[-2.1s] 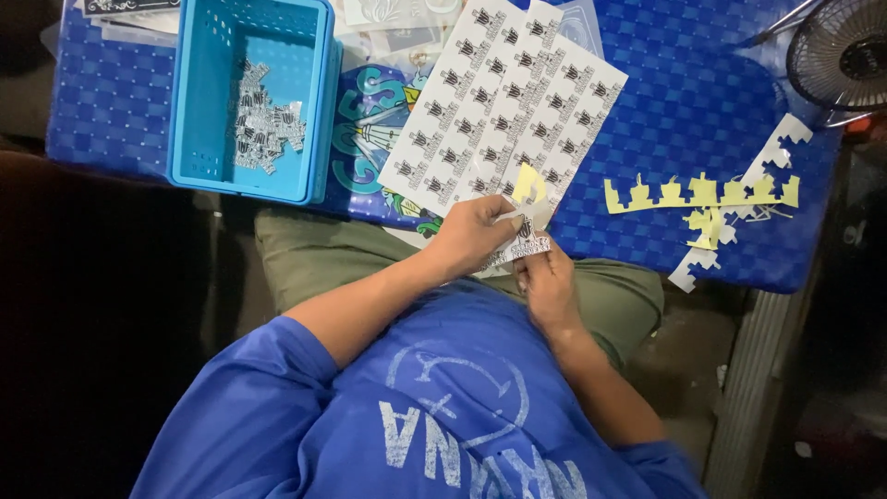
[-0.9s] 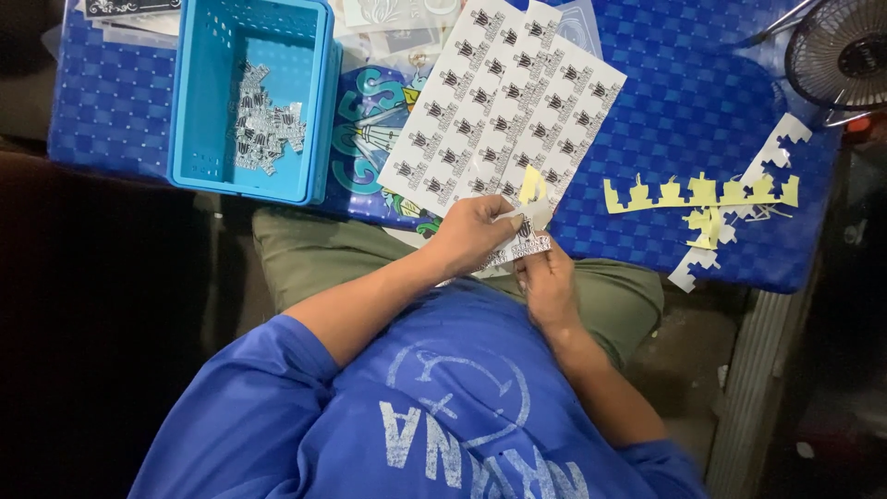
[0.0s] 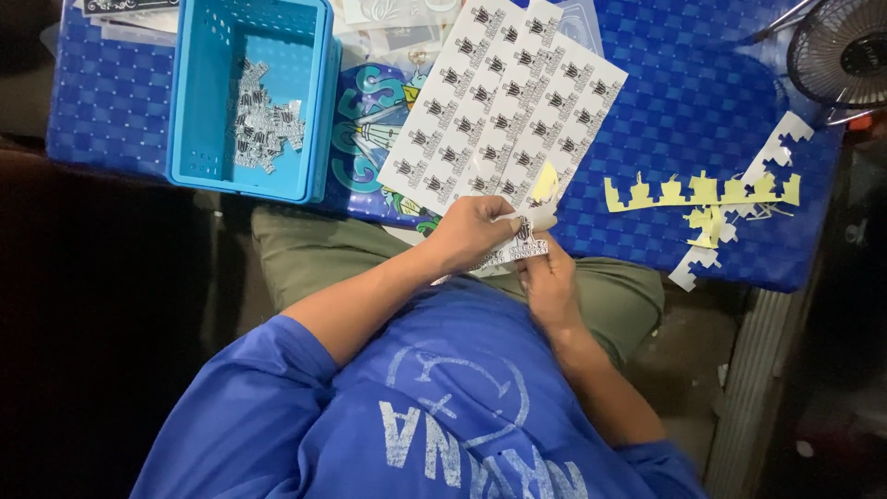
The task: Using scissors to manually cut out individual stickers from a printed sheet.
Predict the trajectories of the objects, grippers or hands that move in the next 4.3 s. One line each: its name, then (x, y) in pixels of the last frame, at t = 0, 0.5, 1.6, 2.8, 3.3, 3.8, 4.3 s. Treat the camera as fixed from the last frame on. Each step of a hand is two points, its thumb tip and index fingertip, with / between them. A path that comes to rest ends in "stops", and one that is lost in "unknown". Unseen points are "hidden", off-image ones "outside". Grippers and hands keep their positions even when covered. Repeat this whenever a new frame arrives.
red-handled scissors: (527, 263) (528, 263) (532, 250) (537, 236) (536, 238) (532, 238) (528, 240)
printed sticker strip: (517, 243) (515, 242) (500, 246) (512, 205) (480, 191) (474, 183) (477, 177)
left hand: (517, 228)/(518, 229) (518, 227)/(516, 223) (509, 229)/(515, 229) (515, 186)/(493, 196) (515, 221)/(496, 244) (502, 222)/(479, 245) (508, 220)/(474, 241)

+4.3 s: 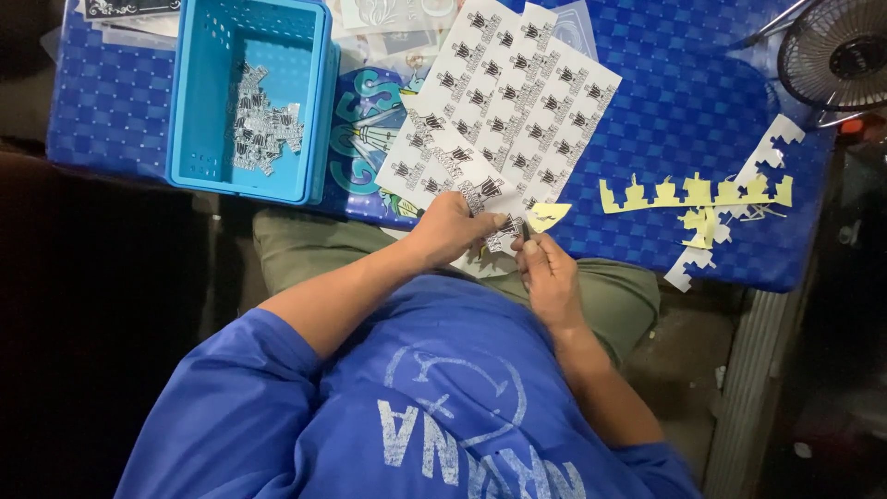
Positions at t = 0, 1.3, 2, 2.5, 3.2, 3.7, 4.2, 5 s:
printed sticker strip: (474, 177) (495, 165) (479, 177) (474, 194) (477, 190) (485, 177) (503, 167) (514, 181)
left hand: (505, 220)/(472, 241) (482, 215)/(467, 219) (493, 225)/(471, 232) (499, 227)/(480, 248) (500, 227)/(473, 245) (492, 218)/(471, 225) (497, 213)/(479, 221) (489, 224)/(476, 218)

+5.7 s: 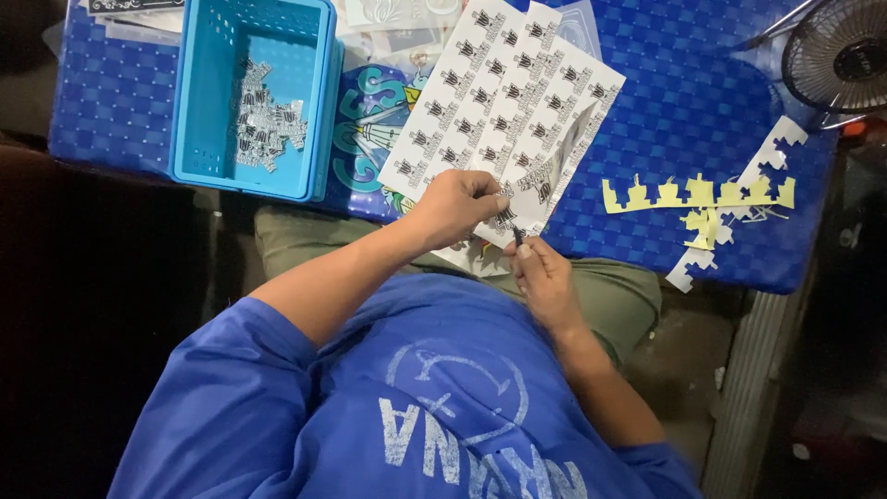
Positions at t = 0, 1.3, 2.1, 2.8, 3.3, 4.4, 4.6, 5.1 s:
red-handled scissors: (518, 243) (510, 245) (509, 246) (534, 252) (553, 241) (572, 243) (570, 243) (562, 246)
printed sticker strip: (538, 180) (540, 191) (545, 198) (494, 178) (486, 187) (458, 188) (459, 195) (464, 197)
left hand: (500, 206)/(498, 211) (499, 208)/(499, 209) (500, 212)/(499, 212) (478, 194)/(478, 185) (505, 235)/(502, 218) (496, 239)/(490, 239) (494, 239)/(490, 244) (501, 240)/(497, 240)
right hand: (524, 246)/(506, 254) (517, 249)/(499, 258) (516, 250)/(499, 260) (540, 237)/(517, 239) (547, 236)/(551, 223) (579, 220)/(568, 217) (578, 221)/(566, 217) (565, 218)/(555, 218)

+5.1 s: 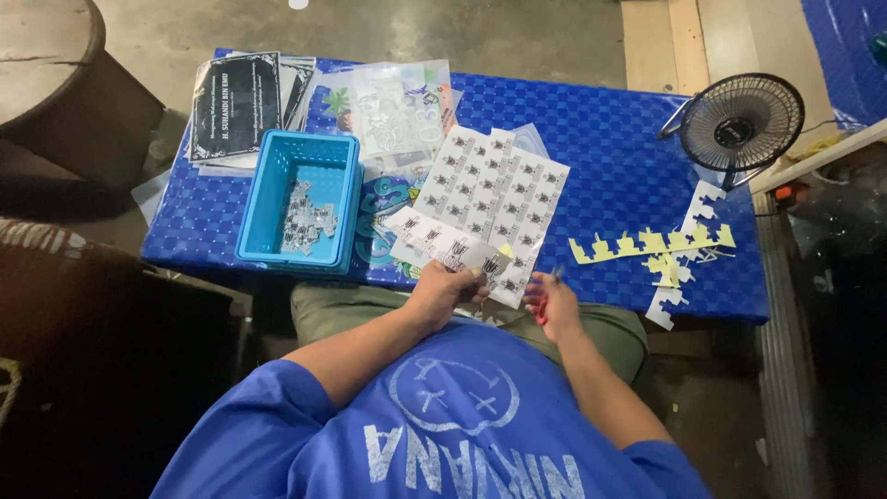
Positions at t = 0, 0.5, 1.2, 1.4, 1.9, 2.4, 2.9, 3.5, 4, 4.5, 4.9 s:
red-handled scissors: (546, 298) (540, 266) (524, 284) (522, 274) (511, 275) (474, 274) (475, 274) (483, 274) (535, 282) (518, 294) (522, 287)
printed sticker strip: (452, 245) (464, 258) (490, 254) (494, 248) (480, 265) (446, 227) (475, 235) (484, 227) (467, 247) stops
left hand: (484, 275)/(482, 277) (490, 270)/(485, 285) (510, 310)/(501, 281) (497, 288)/(472, 245) (473, 246)/(480, 263) (470, 255)/(475, 272) (469, 250)/(470, 267) (474, 254)/(479, 266) (466, 256)/(465, 268) (463, 256)/(459, 275) (471, 257)/(468, 262)
right hand: (543, 274)/(536, 276) (538, 258)/(525, 257) (516, 257)/(518, 264) (517, 241)/(507, 252) (492, 260)/(484, 260) (471, 272)/(463, 243) (524, 253)/(519, 270) (466, 286)/(484, 261) (543, 266)/(521, 267) (523, 279)/(507, 285) (528, 274)/(515, 276)

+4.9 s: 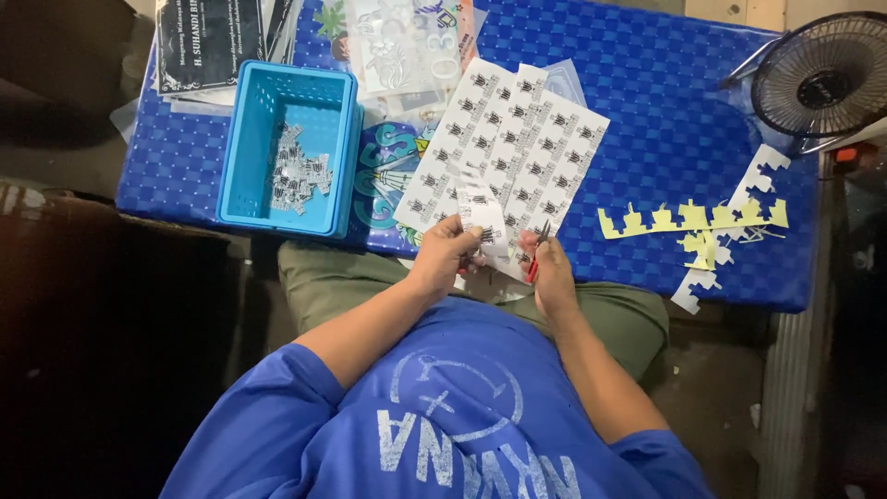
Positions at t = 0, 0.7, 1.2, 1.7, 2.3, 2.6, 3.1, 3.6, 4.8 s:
red-handled scissors: (536, 255) (530, 253) (517, 258) (511, 263) (540, 252) (525, 264) (532, 254) (534, 261) (538, 255)
printed sticker strip: (482, 218) (495, 237) (493, 231) (493, 224) (515, 222) (509, 228) (524, 221) (522, 221) (507, 206)
left hand: (483, 229)/(479, 232) (496, 249)/(481, 260) (493, 247)/(479, 260) (498, 255)/(491, 243) (488, 253)/(486, 243) (487, 248)/(487, 243) (489, 246)/(484, 248) (488, 244)/(486, 248) (499, 244)/(492, 252)
right hand: (545, 242)/(529, 243) (504, 266)/(515, 251) (501, 266)/(512, 262) (498, 263)/(506, 267) (507, 256)/(516, 256) (517, 247)/(511, 260) (519, 235)/(530, 248) (543, 227)/(525, 249) (521, 249)/(524, 235)

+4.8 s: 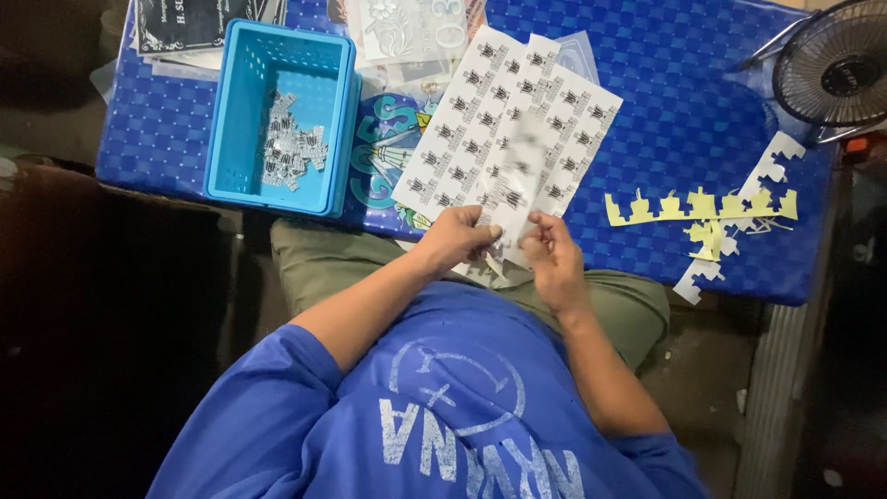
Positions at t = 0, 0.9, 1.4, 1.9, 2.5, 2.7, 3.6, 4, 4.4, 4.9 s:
red-handled scissors: (543, 243) (523, 263) (517, 259) (518, 247) stops
printed sticker strip: (513, 190) (495, 196) stops
right hand: (526, 236)/(530, 222) (525, 240)/(507, 270) (521, 245)/(501, 253) stops

